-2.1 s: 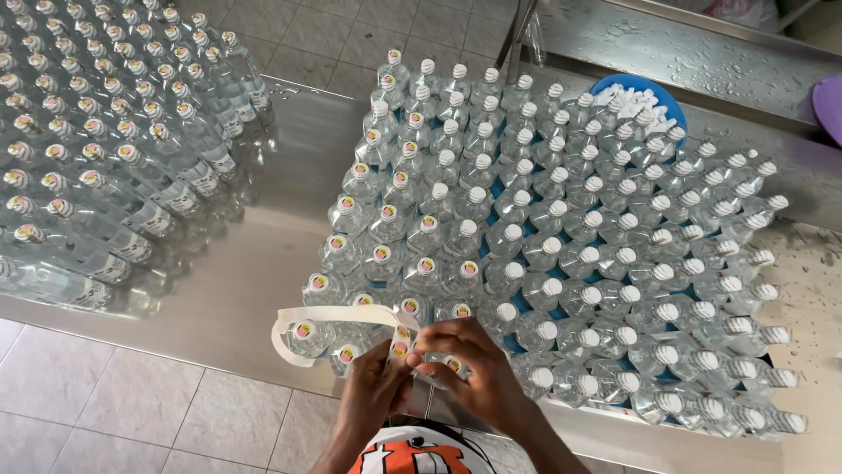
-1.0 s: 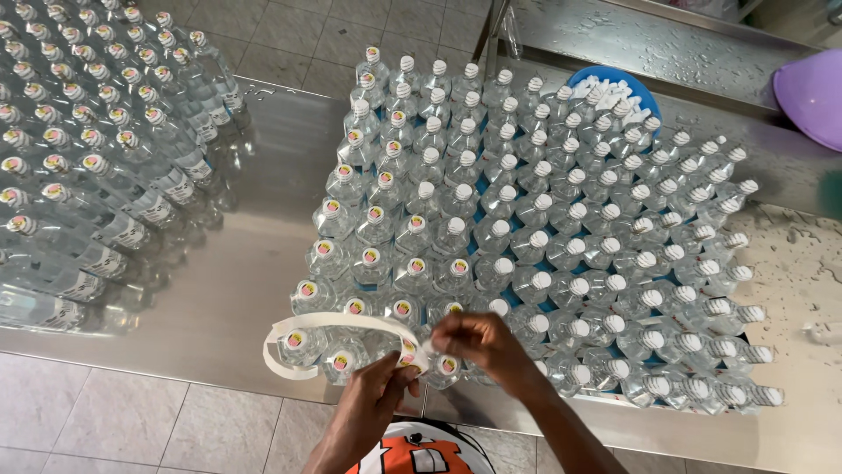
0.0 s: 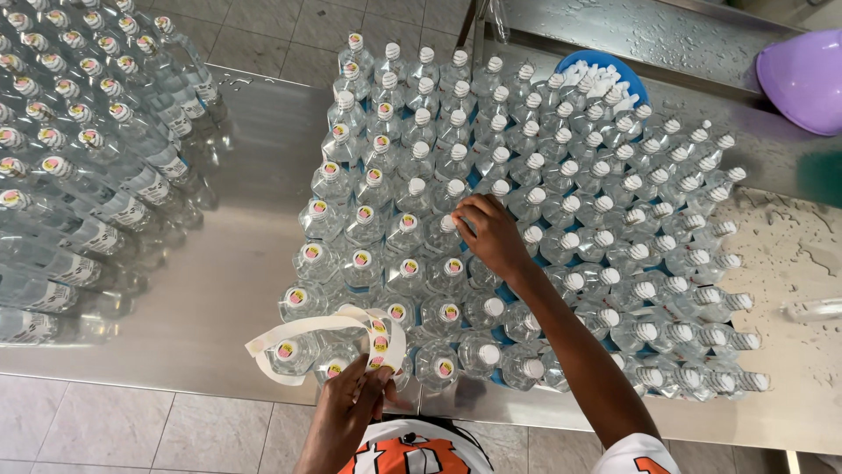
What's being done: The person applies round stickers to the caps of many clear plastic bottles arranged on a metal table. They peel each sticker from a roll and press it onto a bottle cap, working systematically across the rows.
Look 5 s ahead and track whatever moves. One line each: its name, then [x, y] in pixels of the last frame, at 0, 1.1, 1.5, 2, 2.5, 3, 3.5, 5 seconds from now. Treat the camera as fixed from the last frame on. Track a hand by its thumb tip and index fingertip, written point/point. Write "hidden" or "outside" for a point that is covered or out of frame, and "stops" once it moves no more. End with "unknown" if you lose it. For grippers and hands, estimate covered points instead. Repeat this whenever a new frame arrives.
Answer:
white strip of round stickers: [379, 345] [377, 336] [376, 357] [343, 385] [343, 375] [359, 359] [362, 344] [321, 332]
curled piece of white backing paper: [279, 334] [283, 336] [284, 338] [264, 357] [267, 355] [273, 344] stops
left hand: [385, 370]/[392, 386] [389, 352]/[388, 366] [399, 373]/[398, 372] [395, 400]/[380, 376] [372, 385]/[379, 379] [388, 377]/[393, 373] [387, 361]/[391, 357] [340, 360]/[340, 350]
right hand: [455, 221]/[455, 216] [436, 281]/[430, 277] [418, 384]/[403, 358] [391, 394]/[392, 386] [390, 389]/[380, 373] [401, 371]/[394, 364] [400, 358]/[394, 354] [454, 191]/[458, 188]

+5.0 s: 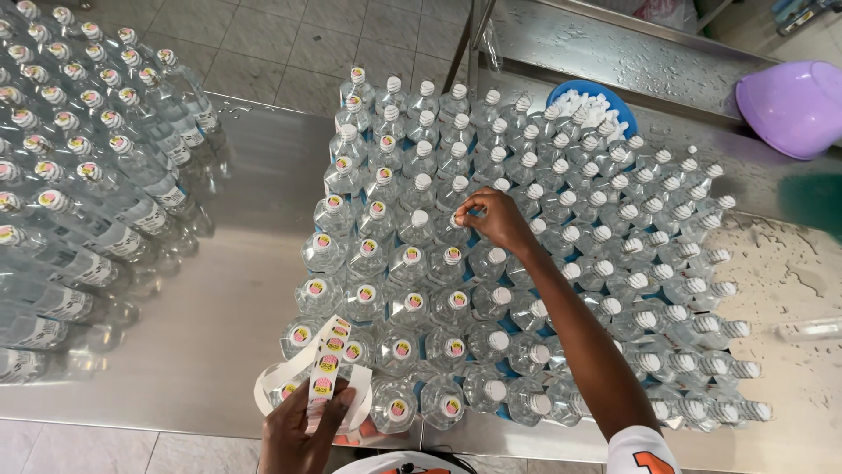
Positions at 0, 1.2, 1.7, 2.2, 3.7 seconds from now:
white strip of round stickers: [326, 369] outside [23, 300] [188, 321] [79, 430]
curled piece of white backing paper: [276, 381] [182, 426] [165, 351] [146, 292] [156, 310]
left hand: [346, 398]/[345, 387] outside/[60, 464] [55, 282]/[59, 289] [177, 294]/[211, 281] outside
right hand: [457, 221]/[460, 217] [481, 314]/[473, 312] unknown

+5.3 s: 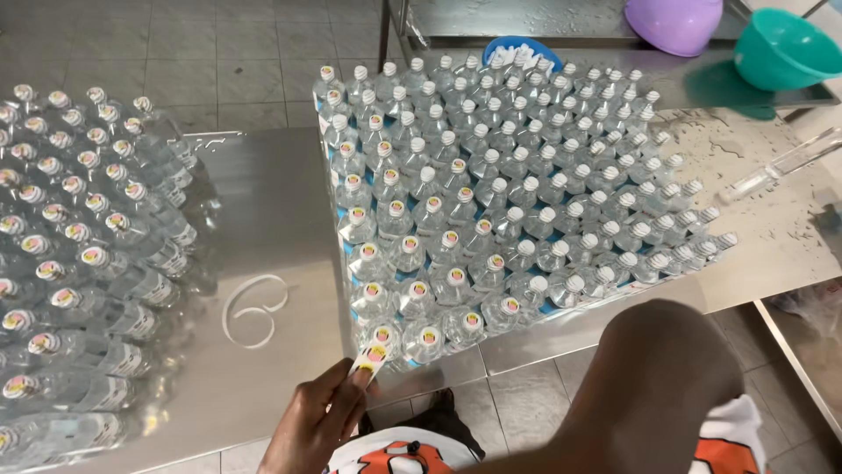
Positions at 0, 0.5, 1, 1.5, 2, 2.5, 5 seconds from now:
white strip of round stickers: [372, 358] [363, 374] [376, 362] [353, 355] [358, 360] [386, 352] hidden
left hand: [362, 385]/[376, 406] [356, 386]/[372, 412] [362, 376]/[380, 402] [347, 367]/[377, 381] [360, 367]/[362, 396] [388, 364]/[388, 384] unknown

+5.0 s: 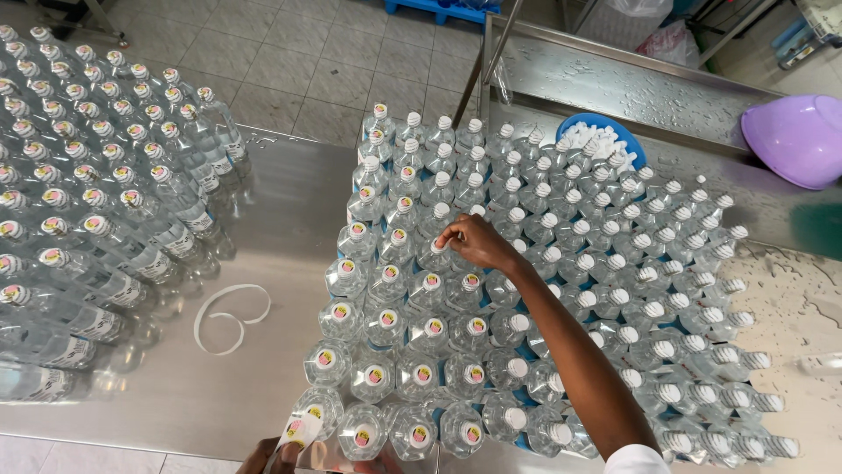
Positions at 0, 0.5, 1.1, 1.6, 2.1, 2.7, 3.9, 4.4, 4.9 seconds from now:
white strip of round stickers: hidden [307, 419] [388, 441] outside outside outside [495, 472] [505, 439] [509, 462]
right hand: [448, 243]/[438, 248] [443, 254]/[434, 255] [402, 456]/[402, 441] outside outside [531, 426]/[526, 416] [532, 430]/[519, 431] [527, 448]/[525, 399] [571, 465]/[564, 457]

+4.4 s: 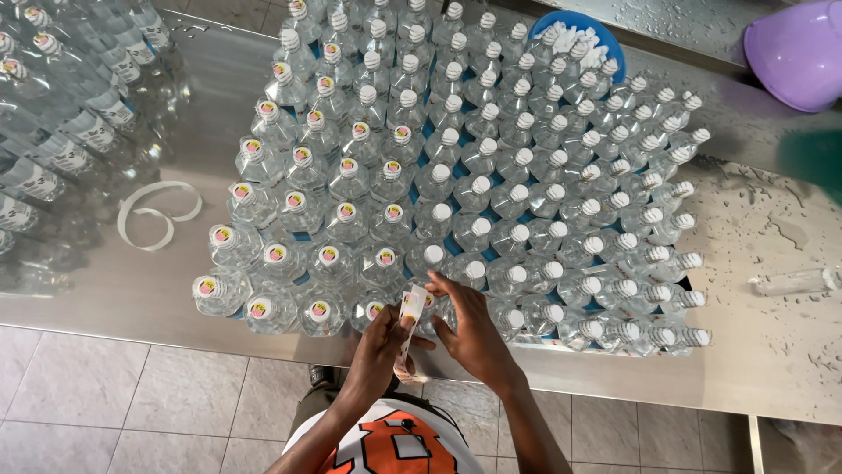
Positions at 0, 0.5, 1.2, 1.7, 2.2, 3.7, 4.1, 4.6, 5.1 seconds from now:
white strip of round stickers: [410, 313] [396, 322] [376, 336] [368, 351] [415, 354] [405, 312] [405, 311] [397, 310] [395, 306]
left hand: [409, 321]/[414, 326] [399, 328]/[393, 345] [371, 350]/[397, 349] [370, 362]/[376, 374] [417, 356]/[419, 367] [399, 324]/[402, 340] [399, 324]/[402, 340] [392, 321]/[389, 342] [390, 325]/[400, 315]
right hand: [431, 321]/[430, 274] [461, 329]/[456, 322] [415, 357]/[406, 355] [379, 372]/[381, 353] [431, 352]/[423, 347] [440, 257]/[437, 250] [443, 256]/[438, 259] [441, 260]/[439, 262] [400, 324]/[398, 305]

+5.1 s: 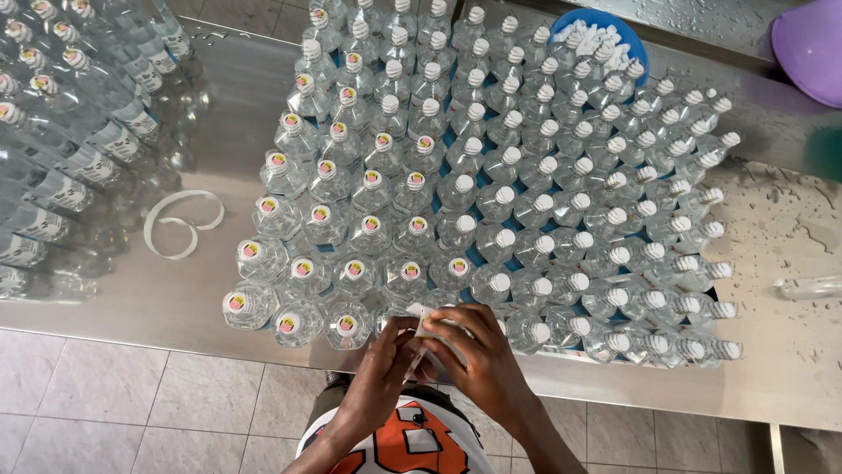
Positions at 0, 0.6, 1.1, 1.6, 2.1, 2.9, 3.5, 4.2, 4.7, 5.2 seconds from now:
white strip of round stickers: [421, 324] [434, 348] [440, 337] [423, 334] [428, 328] [416, 327] [412, 320] [429, 346] [428, 333] [411, 328]
round pink and yellow sticker: hidden hidden [470, 281] [472, 220] [467, 221] stops
round pink and yellow sticker: hidden hidden hidden hidden hidden hidden hidden hidden [478, 235] [471, 177]
left hand: [417, 343]/[426, 332] [433, 347]/[437, 351] [428, 349]/[431, 356] [413, 347]/[416, 348] [417, 340]/[419, 347] [411, 339]/[413, 342] [404, 337]/[415, 331] [425, 348]/[429, 354] [416, 350]/[421, 352] [400, 346]/[405, 351]
right hand: [427, 344]/[425, 325] [448, 346]/[441, 341] [481, 287]/[478, 281] [476, 219]/[475, 214] [472, 222]/[472, 218] [487, 220]/[472, 227] [428, 335]/[426, 319] [441, 350]/[438, 346] [488, 243]/[488, 233] [474, 175]/[471, 171]

